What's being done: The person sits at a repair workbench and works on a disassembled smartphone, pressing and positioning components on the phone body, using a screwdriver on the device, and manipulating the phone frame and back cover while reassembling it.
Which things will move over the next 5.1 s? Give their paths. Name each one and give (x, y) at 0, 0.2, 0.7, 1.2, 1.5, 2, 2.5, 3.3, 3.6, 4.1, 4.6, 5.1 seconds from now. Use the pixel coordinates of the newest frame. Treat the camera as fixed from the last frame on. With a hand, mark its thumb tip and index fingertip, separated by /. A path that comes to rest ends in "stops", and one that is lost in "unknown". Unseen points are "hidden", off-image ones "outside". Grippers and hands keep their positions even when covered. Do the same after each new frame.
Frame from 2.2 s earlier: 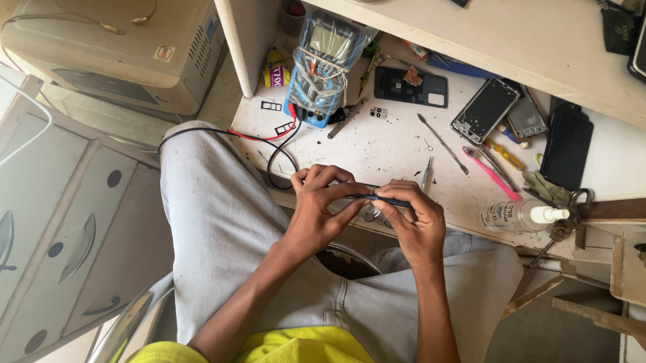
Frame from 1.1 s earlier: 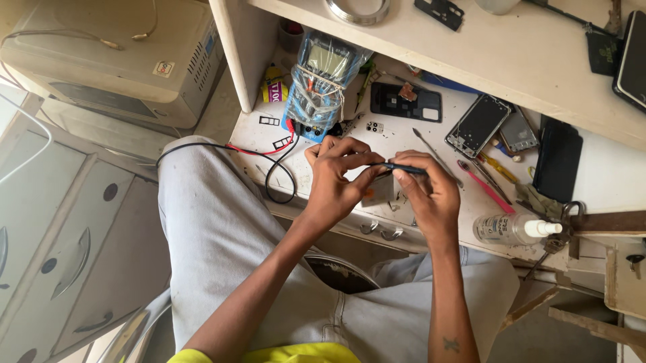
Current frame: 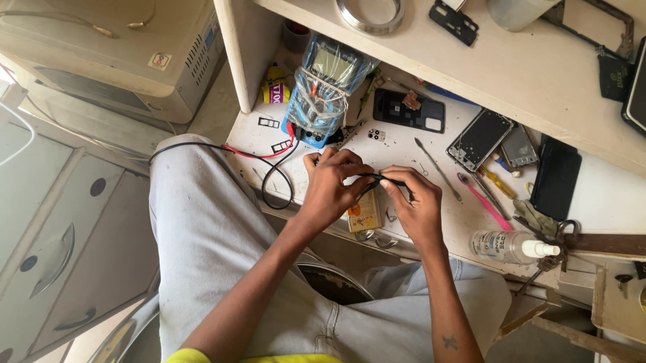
left hand: (369, 183)/(370, 173) (347, 174)/(347, 155) (336, 174)/(337, 161) (336, 175)/(340, 165) (340, 175)/(342, 164) (337, 175)/(339, 163) (344, 180)/(342, 163) (362, 183)/(363, 177) (362, 183)/(362, 176) (367, 188)/(367, 180) (367, 186)/(366, 179) (352, 159)/(354, 156)
right hand: (383, 183)/(387, 176) (390, 184)/(391, 177) (361, 178)/(362, 170) (361, 176)/(364, 172) (370, 179)/(373, 167) (389, 184)/(392, 172) (383, 181)/(386, 174) (377, 188)/(381, 179) (379, 190)/(383, 180) (376, 189)/(381, 181) (377, 185)/(381, 179) (388, 169)/(396, 157)

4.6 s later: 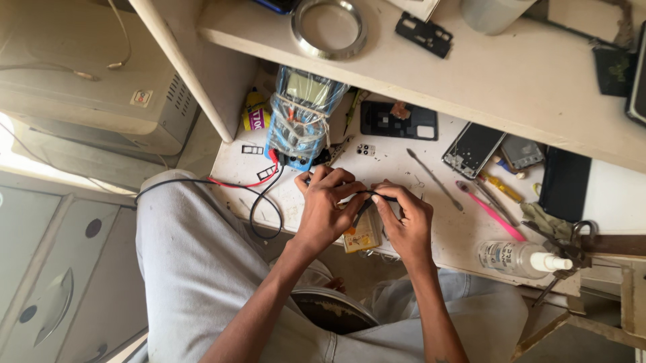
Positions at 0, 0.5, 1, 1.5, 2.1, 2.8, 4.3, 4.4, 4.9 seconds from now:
black smartphone body: (353, 190) (362, 185) (342, 190) (351, 203) stops
white and orange phone battery: (359, 229) (359, 229) (362, 228) (359, 235) (362, 229) (362, 229) (348, 219) stops
left hand: (365, 199)/(364, 191) (349, 171)/(350, 168) (332, 179)/(327, 176) (340, 209)/(345, 183) (334, 186)/(334, 183) (332, 197)/(337, 194) (330, 200)/(328, 191) stops
right hand: (376, 197)/(379, 190) (387, 178)/(394, 164) (354, 244)/(369, 208) (351, 237)/(372, 207) (350, 236)/(373, 207) (349, 232)/(371, 206) (344, 227)/(358, 204) (346, 225)/(360, 204) (338, 227)/(360, 205)

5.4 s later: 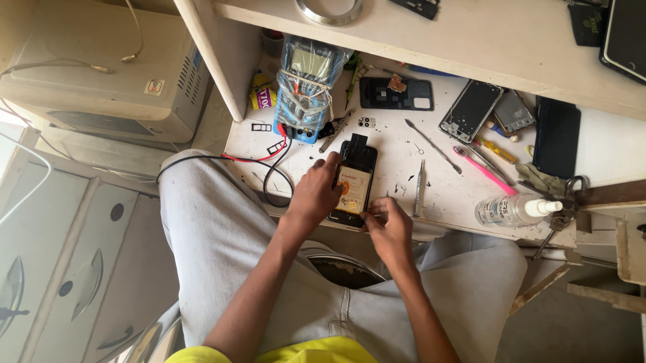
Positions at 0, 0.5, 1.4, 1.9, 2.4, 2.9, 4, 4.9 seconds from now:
black smartphone body: (352, 186) (352, 180) (347, 166) (351, 172) (368, 178) (360, 179) (347, 184) (355, 184)
left hand: (342, 187)/(336, 163) (337, 188)/(336, 171) (342, 187)/(335, 186) (337, 183)/(332, 189) (343, 184)/(342, 178) (347, 179)/(348, 171) (346, 172)/(351, 177) (359, 181)/(354, 179)
right hand: (363, 212)/(369, 205) (367, 209)/(365, 206) (354, 208)/(343, 193) (368, 199)/(356, 193) (381, 186)/(380, 174) (369, 192)/(375, 173) (358, 200)/(356, 181) (365, 174)/(373, 181)

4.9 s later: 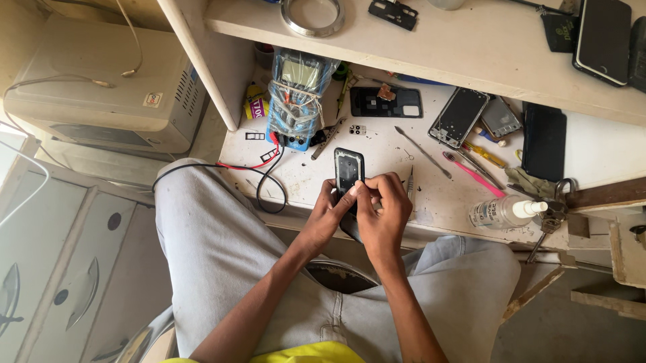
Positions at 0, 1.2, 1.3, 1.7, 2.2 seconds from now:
black smartphone body: (350, 194) (367, 210) (368, 207) (364, 209) (364, 212)
left hand: (354, 191)/(349, 188) (353, 183)/(367, 204) (349, 186)/(358, 192) (352, 190)/(353, 187) (349, 191)/(351, 190)
right hand: (359, 183)/(367, 190) (385, 185)/(382, 179) (386, 185)/(383, 176) (382, 189)/(378, 184) (380, 191)/(379, 184)

